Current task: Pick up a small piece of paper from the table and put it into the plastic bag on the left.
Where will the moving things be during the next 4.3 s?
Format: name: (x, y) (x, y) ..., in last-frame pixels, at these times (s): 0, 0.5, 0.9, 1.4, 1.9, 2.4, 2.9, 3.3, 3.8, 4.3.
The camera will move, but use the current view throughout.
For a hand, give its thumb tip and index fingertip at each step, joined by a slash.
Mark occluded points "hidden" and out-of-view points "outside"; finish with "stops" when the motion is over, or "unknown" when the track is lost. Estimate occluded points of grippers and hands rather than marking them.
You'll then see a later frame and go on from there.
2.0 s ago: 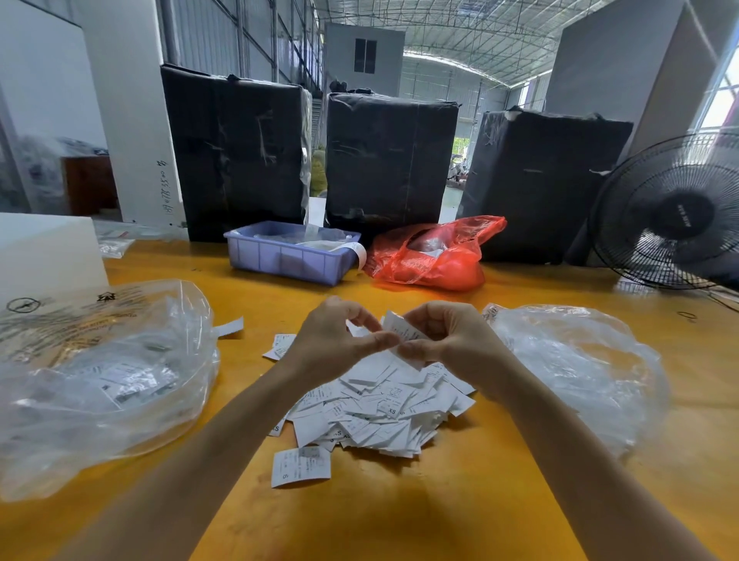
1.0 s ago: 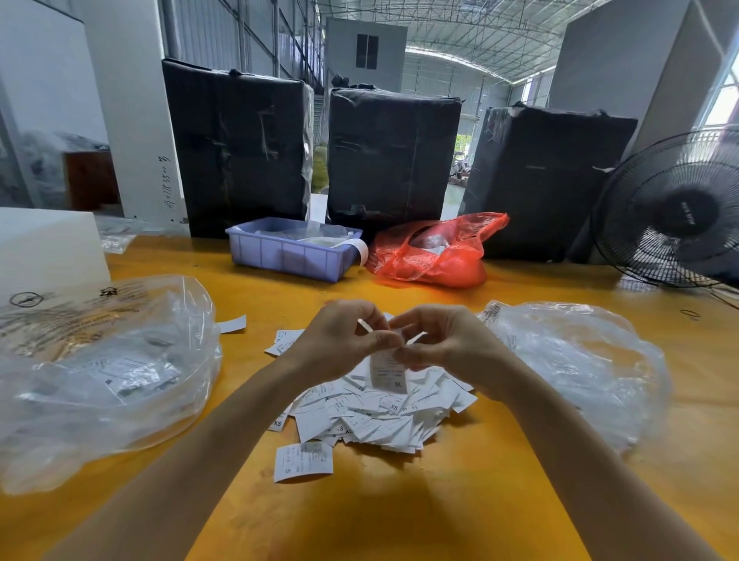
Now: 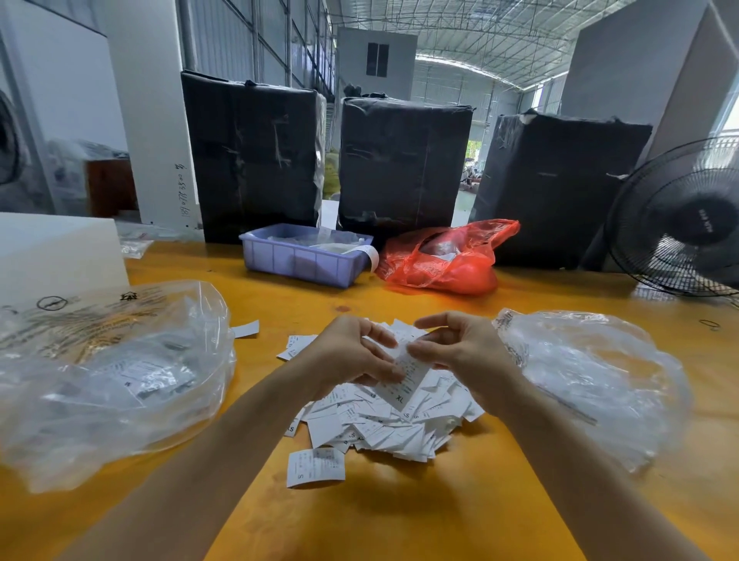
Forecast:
white paper label: (403, 376) (389, 380) (258, 318) hidden hidden hidden hidden hidden hidden hidden
small clear plastic pouch: hidden hidden hidden hidden hidden hidden (483, 310) (407, 341) (409, 344) (400, 338)
left hand: (405, 377)/(398, 349) (403, 355)/(397, 359) (267, 300)/(261, 300) (173, 288)/(154, 287) (414, 382)/(410, 384) (411, 379)/(414, 383) (446, 345)/(435, 354) (403, 335)/(395, 336) (415, 359)/(405, 338) (416, 363)/(409, 330)
right hand: (406, 349)/(411, 328) (399, 344)/(398, 346) (426, 333)/(419, 332) (530, 336)/(527, 339) (568, 368)/(588, 383) (541, 381)/(562, 383) (484, 308)/(485, 325) (411, 349)/(405, 347) (411, 346)/(421, 360) (403, 344)/(417, 367)

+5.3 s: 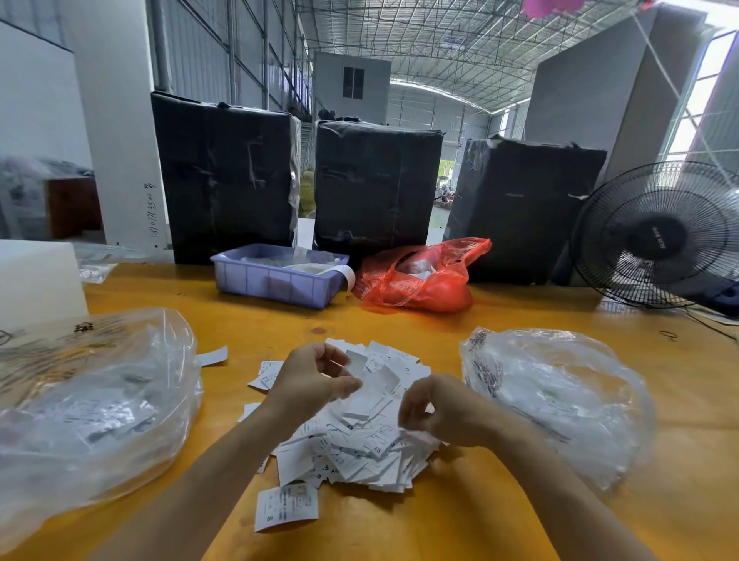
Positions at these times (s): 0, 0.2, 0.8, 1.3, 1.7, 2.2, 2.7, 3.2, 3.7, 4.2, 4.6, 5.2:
white paper label: hidden hidden hidden (381, 395) (393, 395) (418, 383) (415, 373) (408, 383) (410, 377) (403, 392) (401, 402) (380, 407)
small clear plastic pouch: (350, 372) (339, 377) (328, 383) (338, 397) (346, 397) (376, 392) (380, 398) (378, 395) (384, 399) (377, 393) (373, 386) hidden
left hand: (359, 385)/(348, 364) (350, 391)/(340, 371) (344, 400)/(332, 383) (355, 416)/(344, 397) (365, 416)/(352, 397) (386, 419)/(377, 392) (395, 424)/(383, 395) (393, 418)/(382, 388) (400, 418)/(387, 389) (396, 408)/(383, 388) (377, 399)/(369, 379) (392, 378)/(378, 368)
right hand: (404, 419)/(397, 423) (397, 381)/(394, 376) (348, 356)/(361, 342) (390, 422)/(388, 424) (401, 410)/(410, 376) (415, 397)/(416, 390) (413, 377)/(415, 374) (408, 388)/(410, 385) (408, 382)/(409, 376) (403, 402)/(406, 402) (401, 412)/(406, 412) (391, 386)/(387, 370)

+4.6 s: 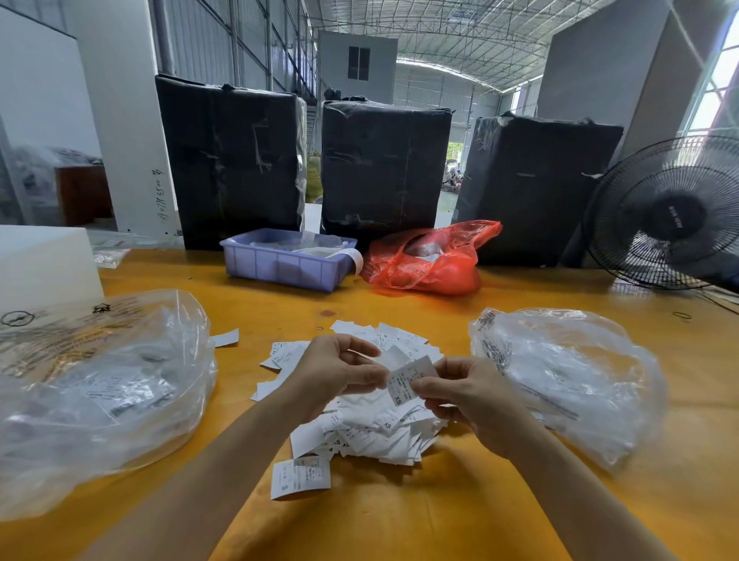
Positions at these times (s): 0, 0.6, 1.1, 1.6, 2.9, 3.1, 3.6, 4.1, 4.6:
white paper label: (410, 379) (389, 384) (383, 375) (394, 392) hidden hidden hidden hidden hidden
small clear plastic pouch: hidden hidden hidden hidden hidden hidden hidden (577, 329) (407, 364)
left hand: (386, 376)/(378, 358) (402, 356)/(387, 346) (391, 343)/(378, 329) (404, 366)/(389, 354) (230, 295)/(209, 284) (334, 327)/(321, 320) (392, 376)/(387, 373) (400, 376)/(397, 375) (411, 340)/(414, 358)
right hand: (410, 389)/(415, 389) (400, 363)/(396, 348) (392, 374)/(399, 355) (405, 377)/(409, 357) (518, 377)/(545, 377) (546, 377)/(542, 383) (535, 378)/(552, 384) (560, 334)/(558, 341) (415, 365)/(401, 387)

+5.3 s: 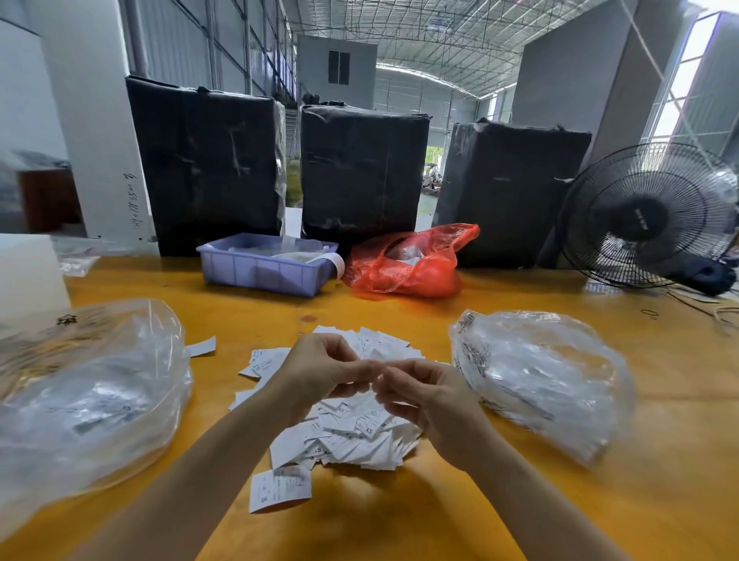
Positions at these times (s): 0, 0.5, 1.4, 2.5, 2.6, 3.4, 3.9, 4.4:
white paper label: hidden hidden hidden (374, 421) (375, 425) (406, 398) (411, 353) (401, 368)
small clear plastic pouch: (380, 370) (381, 364) (333, 347) (345, 388) (347, 394) (355, 379) (375, 370) (373, 369)
left hand: (385, 369)/(357, 369) (376, 364)/(354, 350) (343, 360)/(334, 339) (354, 406)/(351, 385) (356, 412)/(354, 391) (362, 400)/(357, 376) (387, 393)/(378, 368) (384, 390)/(374, 364)
right hand: (382, 376)/(373, 375) (391, 371)/(403, 389) (356, 427)/(376, 381) (357, 436)/(381, 408) (366, 441)/(385, 413) (384, 424)/(402, 386) (409, 353)/(405, 351) (391, 372)/(396, 375)

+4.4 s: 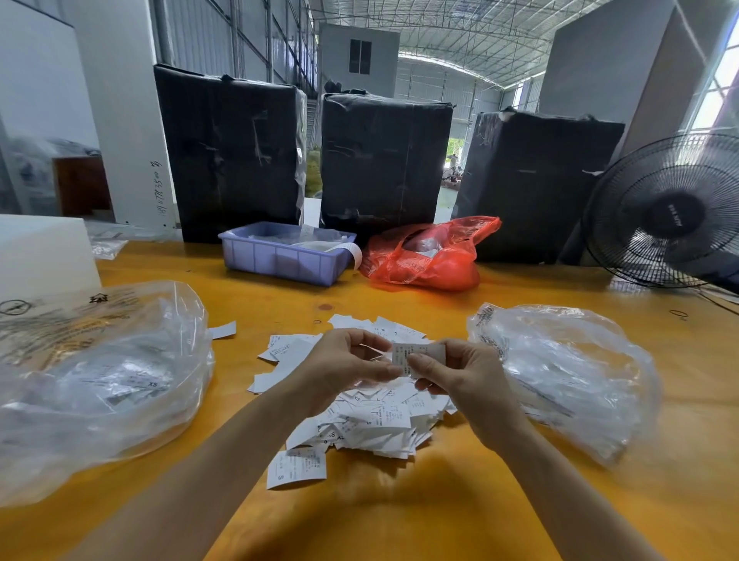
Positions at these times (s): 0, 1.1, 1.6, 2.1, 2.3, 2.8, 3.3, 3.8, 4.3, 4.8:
white paper label: (418, 357) (414, 363) (422, 373) (417, 379) (417, 388) (396, 378) (379, 381) (393, 385) (272, 302) hidden
left hand: (400, 379)/(391, 352) (394, 364)/(386, 340) (414, 370)/(411, 355) (412, 370)/(406, 349) (414, 364)/(406, 352) (395, 352)/(387, 337) (387, 342)/(385, 331) (400, 371)/(392, 371) (272, 283)/(267, 285) (111, 341)/(89, 337)
right hand: (408, 360)/(413, 364) (403, 364)/(409, 376) (425, 347)/(417, 360) (419, 354)/(421, 351) (414, 343)/(411, 361) (410, 363)/(405, 355) (393, 371)/(392, 367) (410, 361)/(411, 354) (559, 370)/(567, 358) (546, 367)/(543, 390)

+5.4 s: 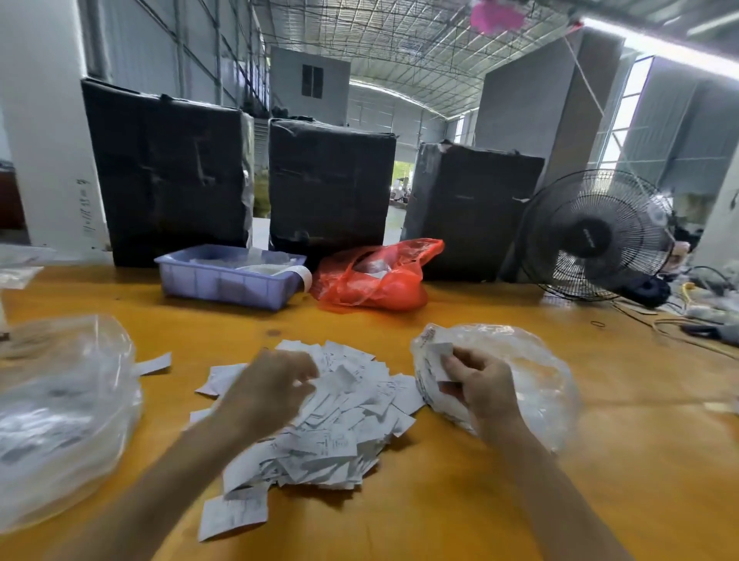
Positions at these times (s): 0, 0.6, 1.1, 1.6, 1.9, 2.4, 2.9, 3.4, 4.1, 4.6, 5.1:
white paper label: (440, 361) (354, 389) hidden hidden hidden hidden hidden hidden hidden hidden hidden
small clear plastic pouch: hidden hidden hidden (478, 325) (346, 380) (343, 391) (350, 391) (356, 386) (351, 383) (341, 385) (300, 367)
left hand: (317, 378)/(319, 366) (351, 410)/(335, 399) (327, 405)/(322, 393) (334, 385)/(331, 380) (343, 332)/(355, 357) (352, 393)/(343, 400) (354, 397)/(353, 389) (360, 405)/(355, 356) (346, 382)/(350, 380) (352, 394)/(343, 375) (317, 377)/(306, 359)
right hand: (442, 356)/(442, 348) (369, 398)/(370, 378) (483, 398)/(504, 401) (485, 335)/(477, 336) (361, 379)/(355, 390) (348, 385)/(337, 404) (351, 398)/(362, 404) (355, 391)/(371, 403) (361, 389)/(358, 385) (344, 398)/(348, 397) (322, 468)/(335, 434)

